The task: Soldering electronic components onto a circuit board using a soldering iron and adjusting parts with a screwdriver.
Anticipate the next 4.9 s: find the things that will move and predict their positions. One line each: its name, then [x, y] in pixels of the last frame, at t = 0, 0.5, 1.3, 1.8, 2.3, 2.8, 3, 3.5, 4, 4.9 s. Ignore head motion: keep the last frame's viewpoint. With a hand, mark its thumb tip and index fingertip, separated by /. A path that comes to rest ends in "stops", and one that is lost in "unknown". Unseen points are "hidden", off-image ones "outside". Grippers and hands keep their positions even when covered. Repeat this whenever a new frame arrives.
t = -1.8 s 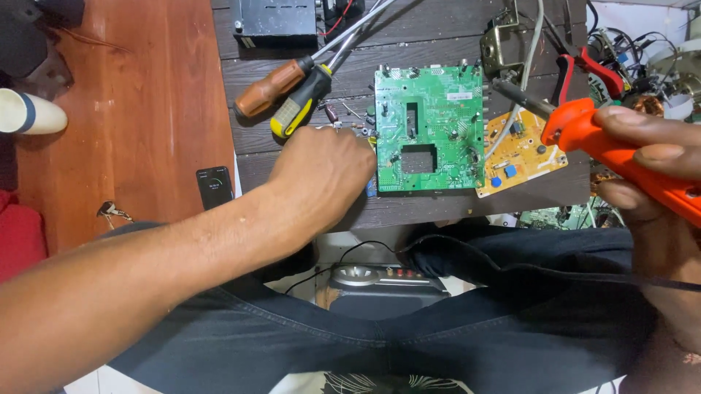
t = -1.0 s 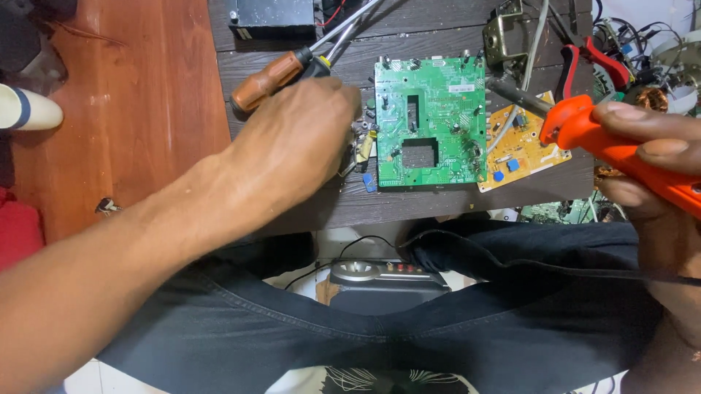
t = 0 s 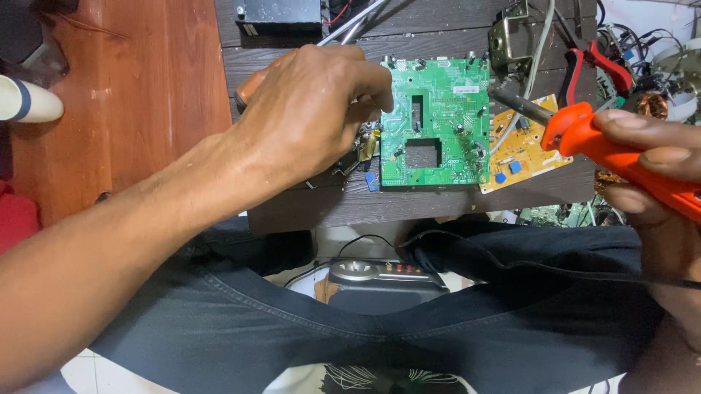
orange soldering iron: [606, 144] [601, 144] [588, 146] [564, 148] [561, 151] [556, 154] [556, 153] [557, 150] [567, 143] [593, 119]
left hand: [358, 107]/[374, 115] [354, 108]/[370, 119] [370, 97]/[377, 97] [350, 94]/[372, 100] [343, 89]/[369, 100] [368, 92]/[374, 79] [357, 95]/[370, 96] [352, 80]/[368, 78] [364, 73]/[362, 86] [363, 87]/[359, 94]
right hand: [631, 180]/[652, 151] [630, 181]/[650, 152] [611, 179]/[632, 152] [584, 170]/[599, 143] [578, 176]/[597, 154] [576, 181]/[583, 149] [573, 169]/[582, 150] [571, 170]/[597, 148] [585, 159]/[610, 139] [611, 140]/[633, 117]

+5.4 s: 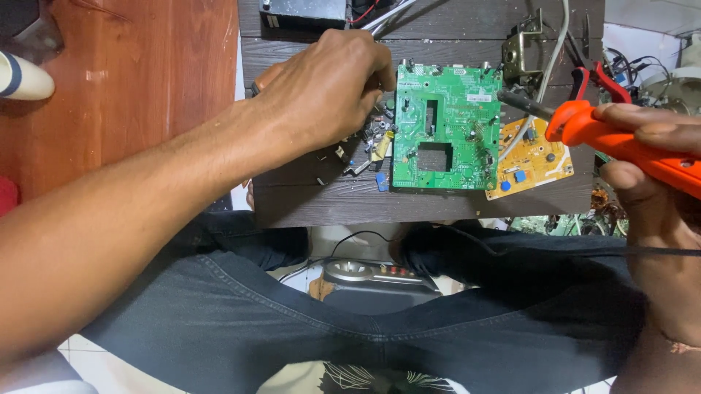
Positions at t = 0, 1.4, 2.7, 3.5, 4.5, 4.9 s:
orange soldering iron: [610, 136] [568, 171] [561, 181] [517, 209] [553, 187] [570, 173]
left hand: [371, 92]/[381, 90] [374, 94]/[376, 101] [375, 133]/[367, 141] [367, 138]/[375, 144] [358, 132]/[374, 140] [379, 121]/[392, 125]
right hand: [622, 153]/[645, 132] [586, 198]/[602, 174] [585, 247]/[592, 184] [535, 248]/[522, 208] [594, 240]/[574, 196] [588, 235]/[596, 179]

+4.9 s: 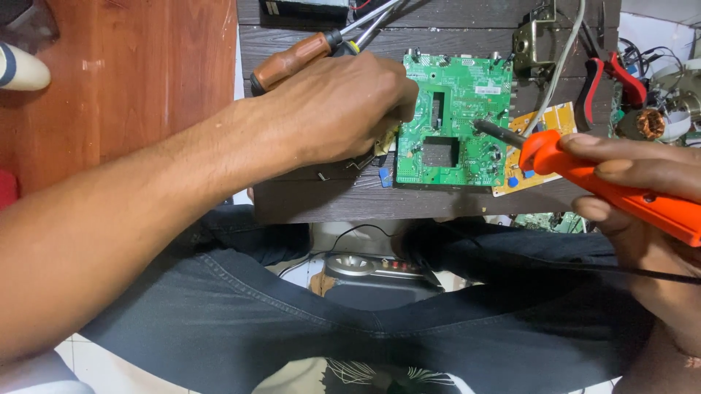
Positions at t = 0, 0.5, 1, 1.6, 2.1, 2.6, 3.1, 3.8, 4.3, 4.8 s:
orange soldering iron: [584, 171] [595, 160] [591, 155] [580, 166] [586, 165] [598, 159] [587, 165] [578, 133] [564, 136] [555, 135]
left hand: [384, 114]/[396, 119] [404, 110]/[397, 117] [420, 95]/[426, 101] [426, 87]/[451, 92] [456, 109]/[455, 109] [466, 102]/[459, 123] [452, 101]/[454, 121] [450, 94]/[449, 119] [446, 103]/[441, 120] [443, 93]/[443, 112]
right hand: [601, 236]/[612, 177] [616, 175]/[622, 154] [591, 171]/[612, 151] [579, 188]/[586, 168] [590, 183]/[599, 168] [598, 175]/[615, 163] [587, 175]/[604, 161] [577, 141]/[613, 107] [561, 143]/[596, 113] [554, 142]/[585, 112]

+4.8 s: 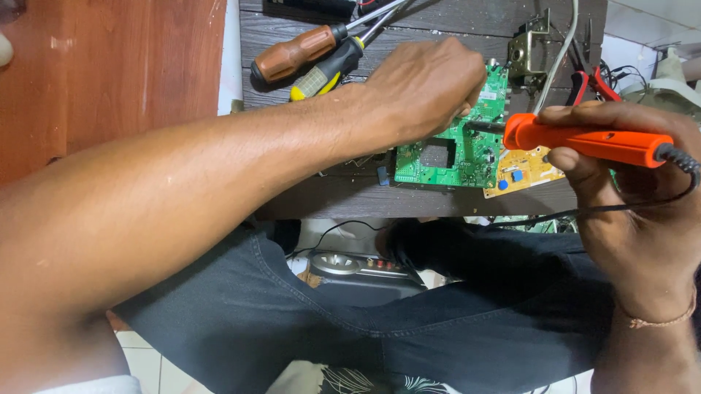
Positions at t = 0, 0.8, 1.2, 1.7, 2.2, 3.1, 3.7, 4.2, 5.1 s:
orange soldering iron: [560, 137] [548, 124] [543, 108] [537, 93] [538, 92] [556, 95] [558, 97] stops
left hand: [443, 92]/[444, 111] [449, 93]/[445, 111] [456, 82]/[448, 106] [444, 85]/[445, 102] [448, 91]/[444, 98] [463, 96]/[455, 99] [459, 96]/[453, 101] [452, 101]/[451, 108] [452, 105]/[454, 107]
right hand: [558, 143]/[589, 115] [544, 132]/[578, 89] [538, 109]/[564, 68] [528, 94]/[560, 46] [531, 92]/[560, 48] [547, 90]/[584, 48] [549, 99]/[583, 53] [559, 93]/[593, 49] [556, 94]/[591, 50]

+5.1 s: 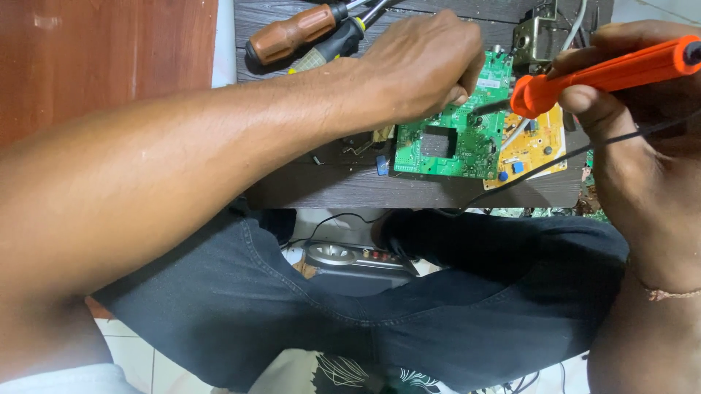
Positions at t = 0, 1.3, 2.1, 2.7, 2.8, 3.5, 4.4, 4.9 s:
orange soldering iron: [573, 84] [613, 97] [615, 95] [618, 96] [619, 98] [627, 99] [627, 105] [628, 105]
left hand: [454, 94]/[456, 96] [460, 102]/[461, 109] [462, 97]/[449, 111] [481, 117]/[476, 113] [481, 115]/[473, 115] [479, 100]/[470, 118] [482, 109]/[471, 117] [481, 116]/[472, 117]
right hand: [564, 82]/[604, 35] [645, 94]/[665, 46] [642, 91]/[666, 42] [645, 89]/[673, 42] [647, 89]/[681, 44] [662, 92]/[684, 48] [663, 103]/[650, 78] [665, 102]/[667, 67]

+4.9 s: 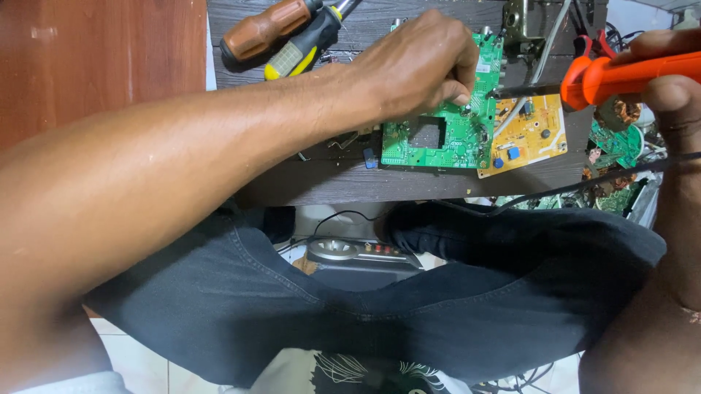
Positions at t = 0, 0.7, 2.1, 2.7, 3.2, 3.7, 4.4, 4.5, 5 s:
orange soldering iron: [622, 79] [622, 76] [601, 75] [595, 73] [596, 74] [591, 74] [593, 72] [591, 71] [584, 67]
left hand: [471, 101]/[461, 102] [468, 100]/[456, 100] [458, 89]/[450, 96] [463, 90]/[455, 95] [456, 88]/[450, 96] [446, 84]/[446, 98] [459, 88]/[449, 99] [458, 88]/[447, 97] [452, 83]/[444, 96]
right hand: [661, 73]/[664, 34] [664, 74]/[670, 35] [631, 75]/[656, 23] [620, 72]/[649, 23] [629, 68]/[652, 23] [619, 69]/[647, 23] [625, 69]/[646, 21] [622, 68]/[647, 18] [615, 57]/[633, 12]

